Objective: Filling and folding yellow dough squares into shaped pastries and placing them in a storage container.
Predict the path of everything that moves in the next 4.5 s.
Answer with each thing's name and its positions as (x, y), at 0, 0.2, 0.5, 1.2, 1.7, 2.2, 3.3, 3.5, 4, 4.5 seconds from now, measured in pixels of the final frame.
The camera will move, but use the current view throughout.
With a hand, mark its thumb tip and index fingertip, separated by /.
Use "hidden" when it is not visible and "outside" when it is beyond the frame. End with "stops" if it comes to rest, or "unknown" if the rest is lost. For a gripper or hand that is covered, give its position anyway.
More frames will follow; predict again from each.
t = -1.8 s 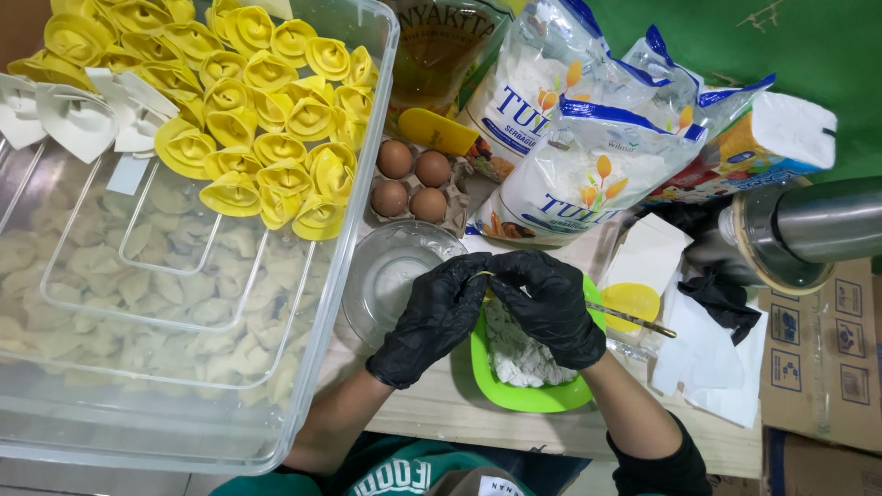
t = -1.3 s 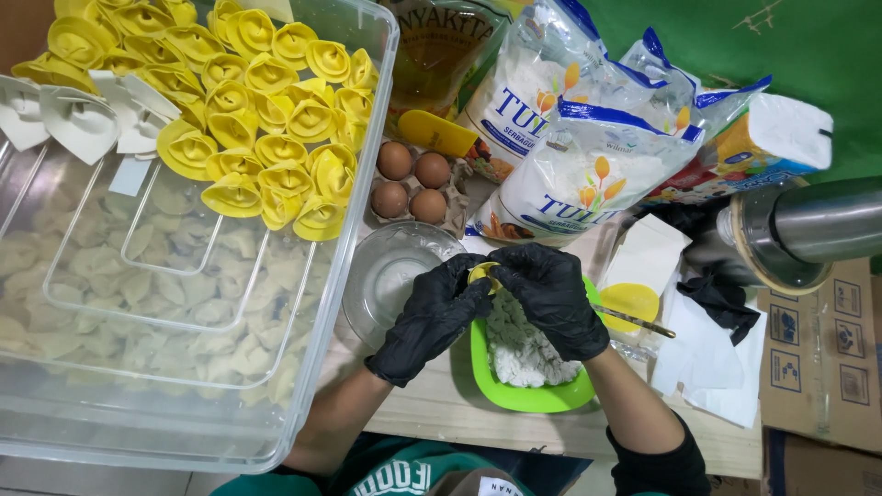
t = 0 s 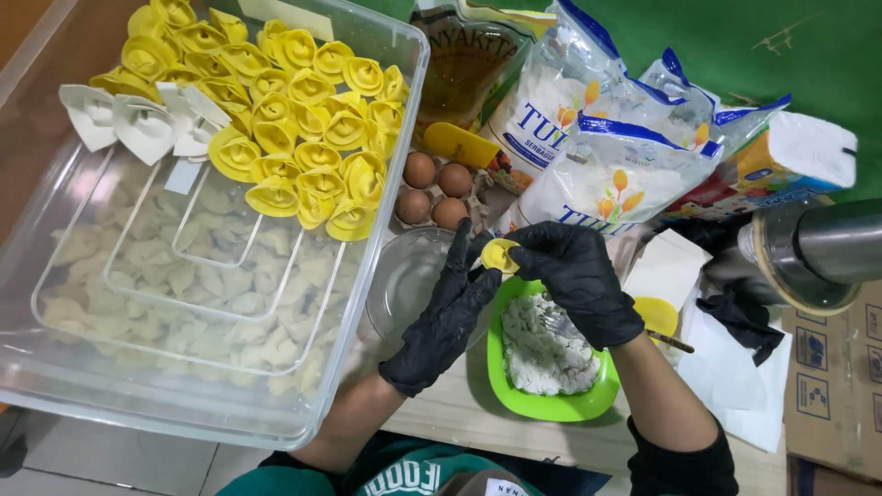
yellow folded pastry: (500, 255) (467, 228) (292, 190) (213, 181) (227, 186) stops
left hand: (503, 288)/(481, 243) (482, 361)/(432, 262) (231, 461)/(190, 280) (157, 226)/(182, 188) (287, 318)/(256, 216) unknown
right hand: (505, 249)/(509, 238) (482, 226)/(481, 210) (305, 184)/(303, 164) (216, 168)/(233, 145) (370, 202)/(386, 198) (632, 269)/(616, 283) (667, 290)/(697, 267) (666, 292)/(698, 270) (661, 296)/(695, 276) (657, 295)/(686, 287)

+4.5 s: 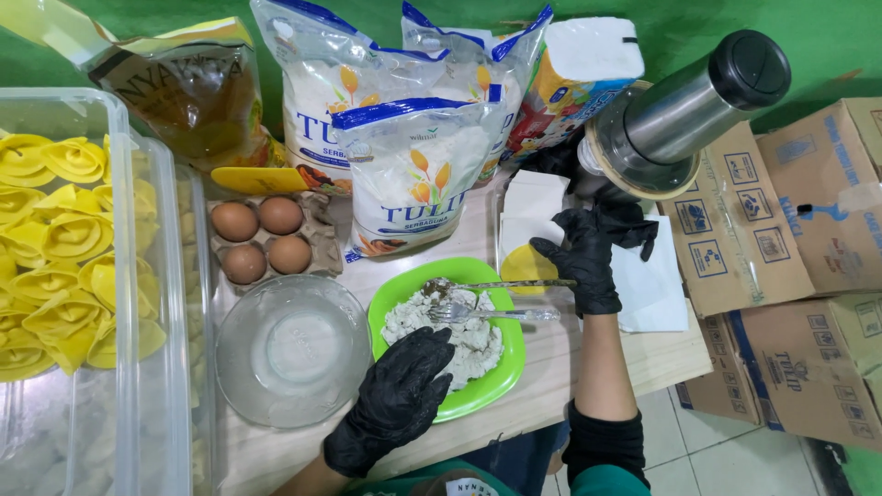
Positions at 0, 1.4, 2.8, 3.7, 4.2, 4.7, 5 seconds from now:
white dough square: (533, 207) (558, 237) (446, 306) (426, 338) (452, 333) (449, 326) (454, 314)
left hand: (446, 375)/(451, 348) (432, 376)/(435, 329) (347, 304)/(378, 254) (365, 301)/(391, 264) (381, 296)/(402, 266) (398, 294)/(419, 271) (404, 286)/(422, 267)
right hand: (537, 240)/(559, 221) (607, 255)/(625, 242) (478, 275)/(500, 254) (558, 246)/(574, 238) (518, 261)/(522, 259) (510, 265)/(524, 254) (523, 262)/(538, 252)

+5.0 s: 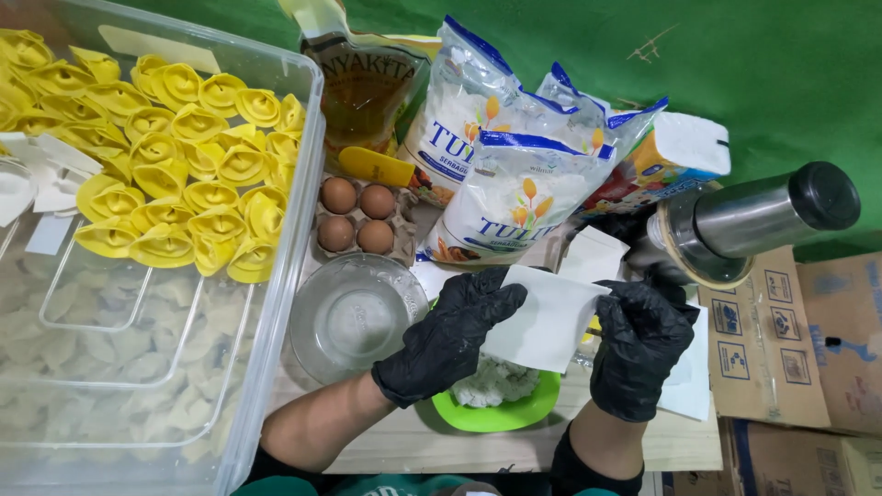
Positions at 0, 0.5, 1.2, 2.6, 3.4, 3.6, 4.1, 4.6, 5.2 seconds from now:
white dough square: (543, 318) (542, 319) (537, 311) (515, 287) (456, 305) (453, 311) (452, 318) (458, 309) (452, 307)
metal fork: (557, 349) (557, 349) (557, 349) hidden (554, 329) (560, 336) (552, 332) (556, 316) (548, 316)
left hand: (534, 273)/(542, 265) (531, 285)/(534, 275) (543, 298)/(542, 296) (493, 316)/(498, 285) (422, 325)/(444, 315) (419, 344)/(438, 333) (424, 349)/(456, 338) (453, 323)/(447, 309) (421, 335)/(444, 319)
right hand: (596, 296)/(613, 291) (598, 293)/(614, 279) (556, 296)/(571, 284) (547, 367)/(544, 348) (549, 339)/(558, 325) (544, 346)/(554, 338) (568, 322)/(559, 339) (523, 320)/(545, 335) (531, 324)/(533, 318)

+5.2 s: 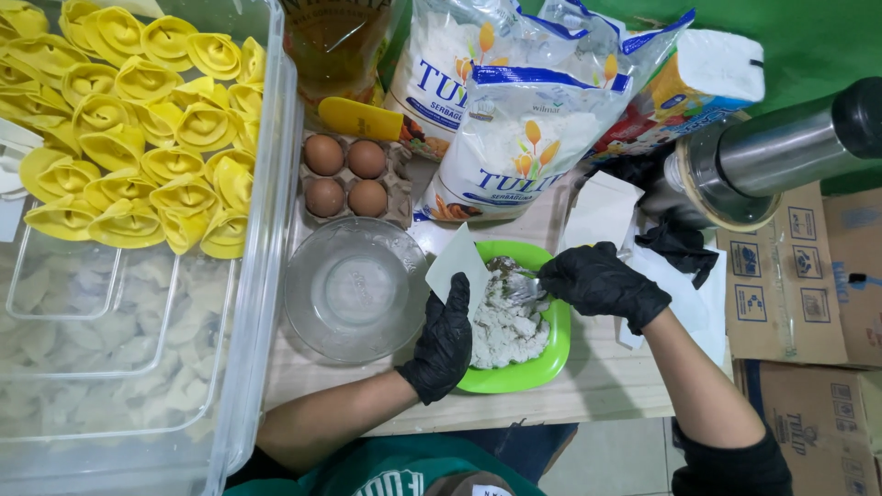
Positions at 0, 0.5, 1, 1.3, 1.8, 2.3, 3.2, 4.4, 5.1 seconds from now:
metal fork: (561, 276) (560, 267) (539, 243) (538, 241) (538, 250) (557, 252) (562, 243) (569, 276) (559, 280)
left hand: (429, 301)/(451, 283) (433, 313)/(459, 295) (430, 298)/(454, 280) (430, 290)/(453, 270) (432, 288)/(457, 267) (433, 285)/(461, 263) (443, 280)/(465, 268) (442, 306)/(470, 283) (440, 298)/(460, 278)
right hand: (543, 284)/(545, 277) (536, 288)/(526, 287) (499, 282)/(494, 265) (494, 288)/(495, 273) (499, 280)/(497, 271) (525, 267)/(523, 259) (500, 264)/(523, 254) (515, 293)/(527, 285) (509, 294)/(512, 286)

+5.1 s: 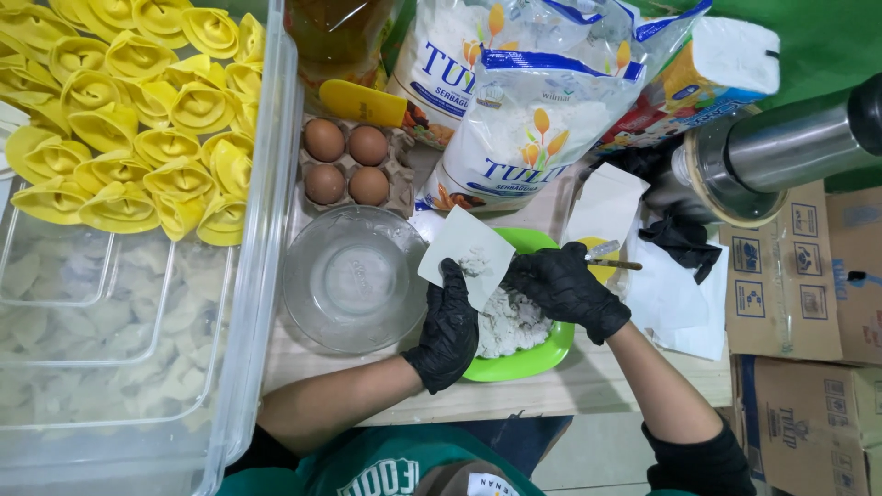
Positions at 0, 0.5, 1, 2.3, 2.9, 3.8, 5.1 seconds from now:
metal fork: (558, 267) (564, 251) (549, 241) (581, 264) (573, 263) (587, 252) (593, 303)
left hand: (437, 284)/(458, 264) (442, 294)/(465, 278) (478, 259)/(471, 244) (477, 239)/(456, 237) (437, 261)/(453, 250) (434, 271)/(452, 257) (434, 266)/(447, 245)
right hand: (507, 282)/(510, 273) (530, 252)/(535, 252) (494, 258)/(523, 259) (518, 284)/(525, 259) (511, 281)/(512, 268) (544, 260)/(546, 252) (512, 304)/(511, 288)

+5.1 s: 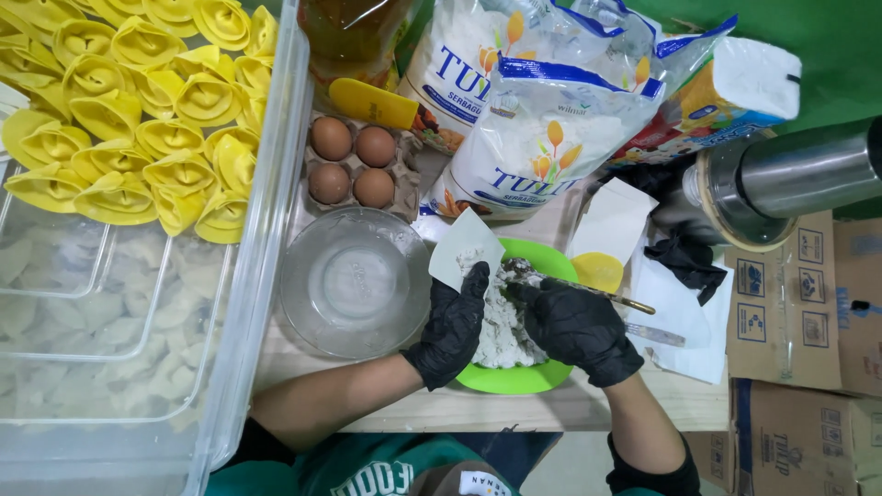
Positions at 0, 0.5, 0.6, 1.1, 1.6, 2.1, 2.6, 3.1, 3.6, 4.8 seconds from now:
white dough square: (467, 254) (465, 253) (465, 254) (469, 257) (469, 257) (474, 256) (483, 258) stops
metal fork: (604, 320) (603, 308) (589, 295) (579, 291) (579, 274) (617, 270) (580, 302) (594, 302) (576, 290) (570, 292)
left hand: (443, 273)/(456, 252) (448, 263)/(450, 250) (433, 264)/(453, 249) (447, 272)/(456, 252) (442, 270)/(456, 251) (433, 268)/(453, 256) (487, 272)/(476, 244) (437, 260)/(466, 249) (432, 262)/(466, 251) (489, 264)/(472, 246)
right hand: (521, 316)/(520, 299) (549, 300)/(532, 268) (565, 300)/(544, 273) (537, 299)/(536, 280) (522, 288)/(526, 276) (555, 276)/(561, 269) (536, 279)/(547, 274) (543, 291)/(546, 274) (522, 277)/(528, 267) (528, 293)/(529, 286)

